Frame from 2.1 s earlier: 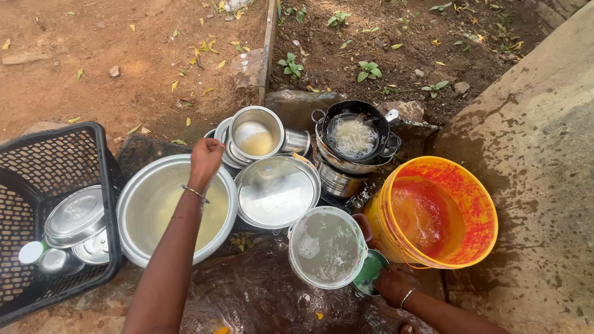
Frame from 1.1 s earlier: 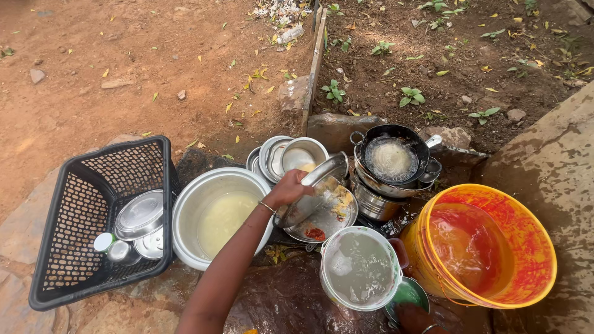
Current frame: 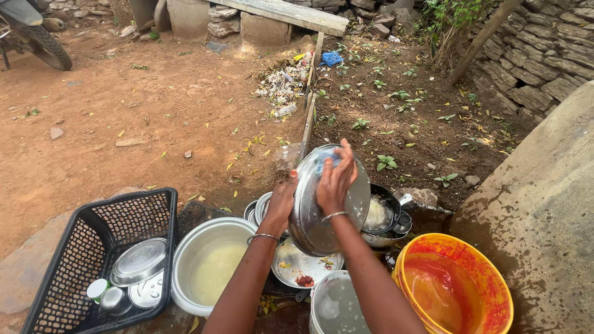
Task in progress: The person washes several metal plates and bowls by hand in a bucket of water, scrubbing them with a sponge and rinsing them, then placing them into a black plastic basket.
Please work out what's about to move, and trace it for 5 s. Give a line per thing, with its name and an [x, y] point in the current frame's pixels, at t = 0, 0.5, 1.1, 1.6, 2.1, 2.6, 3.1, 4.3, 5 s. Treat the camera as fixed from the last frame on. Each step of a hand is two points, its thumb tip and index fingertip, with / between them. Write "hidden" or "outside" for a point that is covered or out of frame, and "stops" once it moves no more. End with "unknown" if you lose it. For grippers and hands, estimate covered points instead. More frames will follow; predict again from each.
large round steel plate: [329, 200] [336, 195] [345, 191] [346, 190] [350, 204] [351, 214] [331, 182] [339, 170] [306, 189]
blue scrubbing sponge: [325, 163] [344, 161] [316, 213] [344, 222] [390, 166] [328, 193] [320, 195] [406, 160] outside
left hand: [293, 174]/[308, 182] [304, 182]/[309, 198] [306, 181]/[318, 188] [305, 181]/[314, 190] [343, 223]/[337, 213] [343, 217]/[342, 212] [315, 183]/[312, 189] [278, 169]/[281, 168] [276, 178]/[273, 164]
right hand: [332, 158]/[337, 151] [353, 158]/[361, 143] [329, 207]/[334, 184] [347, 210]/[362, 192] [394, 160]/[383, 164] [340, 181]/[339, 177] [325, 195]/[333, 175] [412, 161]/[402, 169] outside

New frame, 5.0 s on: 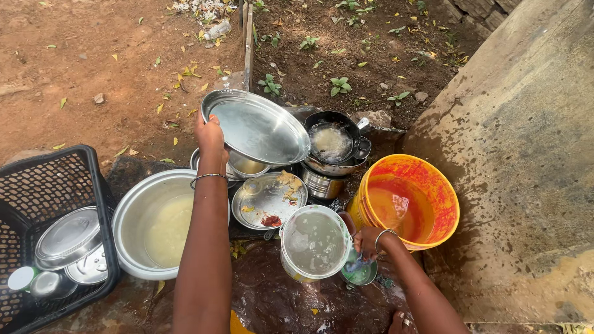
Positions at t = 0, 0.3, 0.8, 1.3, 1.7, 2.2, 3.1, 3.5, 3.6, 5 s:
large round steel plate: [255, 128] [262, 133] [261, 139] [271, 143] [279, 156] [295, 151] [283, 142] [283, 140] [295, 146] [275, 127]
blue scrubbing sponge: [354, 261] hidden hidden hidden hidden [271, 171] [314, 112] [306, 122] [271, 129] [293, 134]
left hand: [217, 119]/[209, 103] [222, 119]/[211, 107] [224, 120]/[216, 107] [234, 124]/[232, 112] [240, 134]/[241, 124] [247, 132]/[250, 117] [239, 122]/[244, 105] [241, 122]/[244, 103] [254, 125]/[257, 106] [232, 123]/[227, 104]
right hand: [364, 260]/[359, 254] [341, 255]/[342, 251] [351, 256]/[345, 250] [351, 253]/[355, 253] [367, 243]/[368, 239] [279, 187]/[264, 175] [291, 139]/[305, 107] [313, 124]/[304, 112] [280, 136]/[270, 116] [281, 140]/[295, 118]

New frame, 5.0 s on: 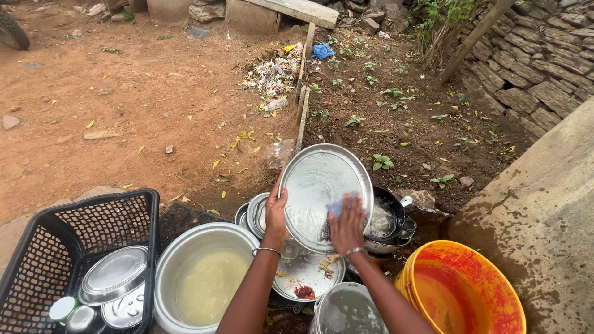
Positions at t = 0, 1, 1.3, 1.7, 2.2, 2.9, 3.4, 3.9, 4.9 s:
large round steel plate: [326, 198] [349, 215] [331, 198] [369, 205] [351, 223] [355, 234] [387, 234] [356, 228] [328, 219]
blue scrubbing sponge: [342, 206] [357, 174] [319, 221] [332, 221] [358, 260] [366, 266] [346, 203] [366, 197] [368, 239]
left hand: [287, 189]/[284, 171] [311, 191]/[310, 174] [297, 197]/[285, 184] [320, 213]/[325, 205] [304, 215]/[320, 211] [311, 218]/[326, 215] [325, 218]/[325, 200] [305, 227]/[305, 211] [291, 187]/[267, 179]
right hand: [329, 211]/[345, 191] [360, 179]/[355, 170] [326, 242]/[323, 215] [356, 258]/[318, 233] [380, 274]/[343, 254] [386, 283]/[351, 263] [339, 235]/[336, 204] [348, 228]/[354, 196] [358, 257]/[363, 238]

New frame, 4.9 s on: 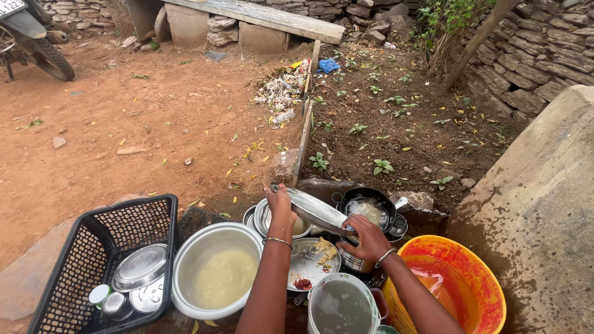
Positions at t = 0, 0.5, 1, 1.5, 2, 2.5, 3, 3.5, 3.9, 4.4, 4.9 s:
large round steel plate: [314, 211] [367, 236] [357, 240] [368, 240] [346, 238] [349, 214] [349, 220] [359, 213] [313, 223] [271, 236] [300, 232]
blue scrubbing sponge: [349, 228] [399, 205] [388, 198] [403, 200] [351, 202] [341, 199] [374, 194] [400, 197] [396, 329] outside outside
left hand: [281, 184]/[262, 177] [343, 252]/[330, 238] [364, 240]/[353, 229] [367, 255]/[354, 240] [359, 238]/[349, 229] [325, 213]/[326, 215] [320, 208]/[315, 227] [317, 201]/[321, 212] [277, 191]/[282, 212] [229, 215]/[241, 223] [252, 225]/[262, 223]
right hand: [339, 243]/[346, 228] [412, 191]/[405, 190] [392, 201]/[383, 192] [406, 198]/[395, 194] [364, 203]/[357, 198] [339, 212]/[339, 186] [372, 200]/[380, 178] [398, 200]/[397, 190] [381, 320]/[388, 315] [332, 296]/[332, 302] [276, 222]/[287, 197]

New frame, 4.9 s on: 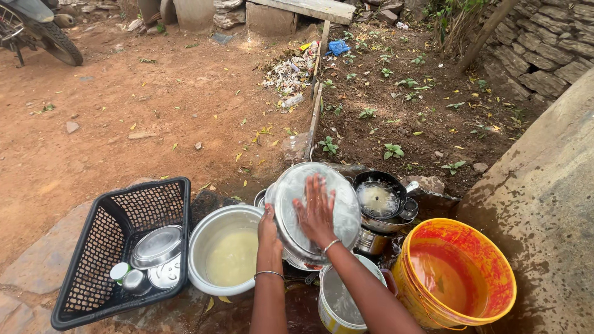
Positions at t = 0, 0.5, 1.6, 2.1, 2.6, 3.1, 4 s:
large round steel plate: [314, 214] [305, 193] [311, 221] [343, 215] [360, 213] [360, 218] [369, 220]
left hand: [267, 207]/[277, 206] [260, 196]/[268, 194] [272, 220]/[266, 206] [296, 216]/[301, 210] [314, 217]/[313, 205] [315, 215]/[318, 208] [319, 211]/[324, 202]
right hand: [292, 203]/[302, 178] [342, 149]/[339, 153] [340, 214]/[336, 223] [338, 265]/[308, 234] [368, 262]/[324, 252] [369, 258]/[328, 237] [360, 267]/[327, 233]

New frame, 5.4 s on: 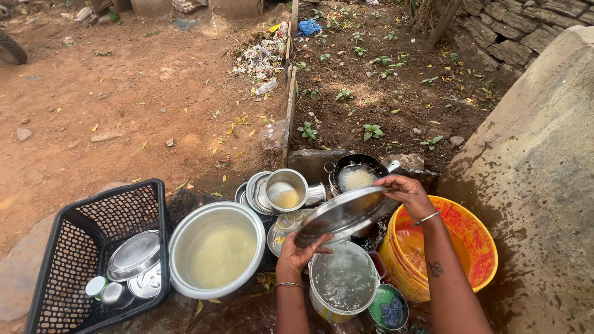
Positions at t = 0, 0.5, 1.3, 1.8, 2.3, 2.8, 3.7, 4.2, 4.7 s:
large round steel plate: [346, 215] [354, 207] [428, 177] [413, 181] [424, 197] [435, 164] [393, 199] [421, 198] [415, 206]
left hand: [300, 225]/[319, 225] [331, 193]/[327, 188] [392, 153]/[399, 161] [374, 153]/[383, 162] [390, 162]/[395, 165] [386, 148]/[387, 144] [354, 180]/[350, 166] [373, 199]/[375, 199] [374, 192]/[379, 185]
right hand: [386, 193]/[379, 184] [445, 219]/[441, 214] [415, 162]/[433, 144] [469, 222]/[456, 217] [422, 153]/[427, 134] [498, 169]/[485, 168] [390, 200]/[381, 192] [368, 207]/[368, 191] [368, 214]/[364, 199]

